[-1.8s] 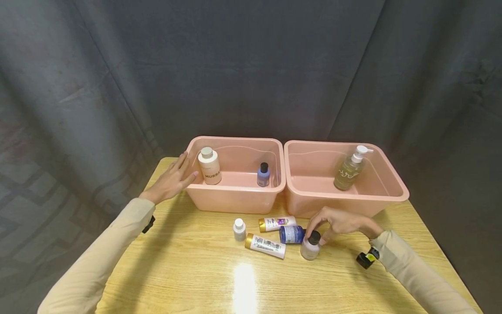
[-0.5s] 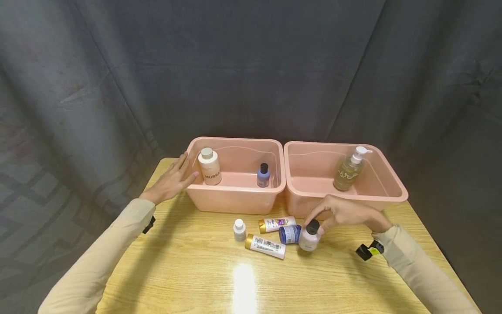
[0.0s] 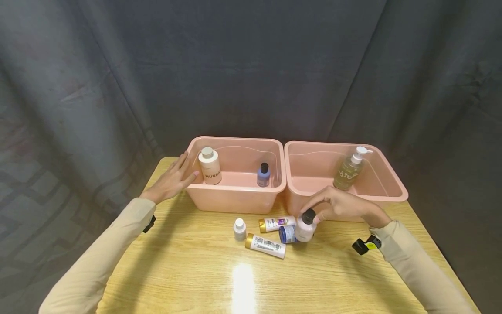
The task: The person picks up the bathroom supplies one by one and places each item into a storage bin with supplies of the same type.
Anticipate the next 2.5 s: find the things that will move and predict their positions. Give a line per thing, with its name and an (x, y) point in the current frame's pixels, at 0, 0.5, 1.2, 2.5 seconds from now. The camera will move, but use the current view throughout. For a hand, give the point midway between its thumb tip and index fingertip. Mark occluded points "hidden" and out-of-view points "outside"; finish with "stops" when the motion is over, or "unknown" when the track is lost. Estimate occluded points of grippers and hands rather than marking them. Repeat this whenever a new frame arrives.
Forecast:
small pink bottle with black cap: (306, 227) (302, 219) (296, 212) (288, 190)
right hand: (311, 221) (308, 212) (301, 201) (293, 176)

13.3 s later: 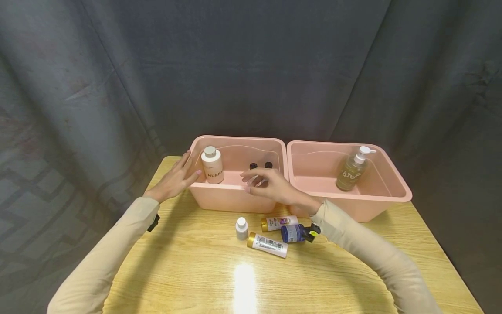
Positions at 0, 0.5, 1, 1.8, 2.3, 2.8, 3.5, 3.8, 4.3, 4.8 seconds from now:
right hand: (246, 185) (245, 196) (242, 211) (241, 221) (240, 224) (241, 226) (244, 226) (243, 226) (240, 224) (240, 218)

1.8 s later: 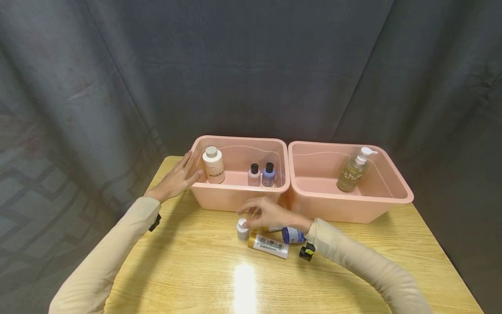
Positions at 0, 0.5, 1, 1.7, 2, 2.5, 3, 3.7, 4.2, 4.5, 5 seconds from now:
small white bottle: (242, 230) (242, 230) (243, 230) (243, 230) (243, 230) (240, 227) (240, 222) (239, 219) (237, 217) (236, 215) (236, 209)
right hand: (242, 221) (241, 224) (242, 226) (245, 226) (244, 227) (241, 224) (241, 218) (240, 215) (238, 213) (237, 211) (237, 204)

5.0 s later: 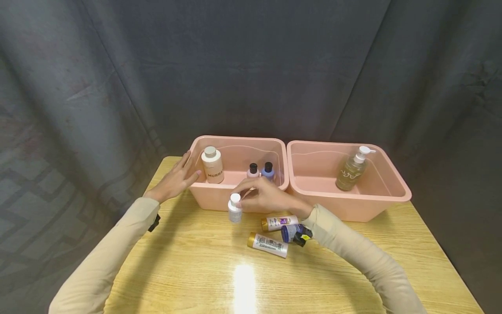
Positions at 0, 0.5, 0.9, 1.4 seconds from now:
small white bottle: (235, 208) (235, 203) (236, 198) (237, 189)
right hand: (236, 203) (236, 196) (237, 191) (239, 180)

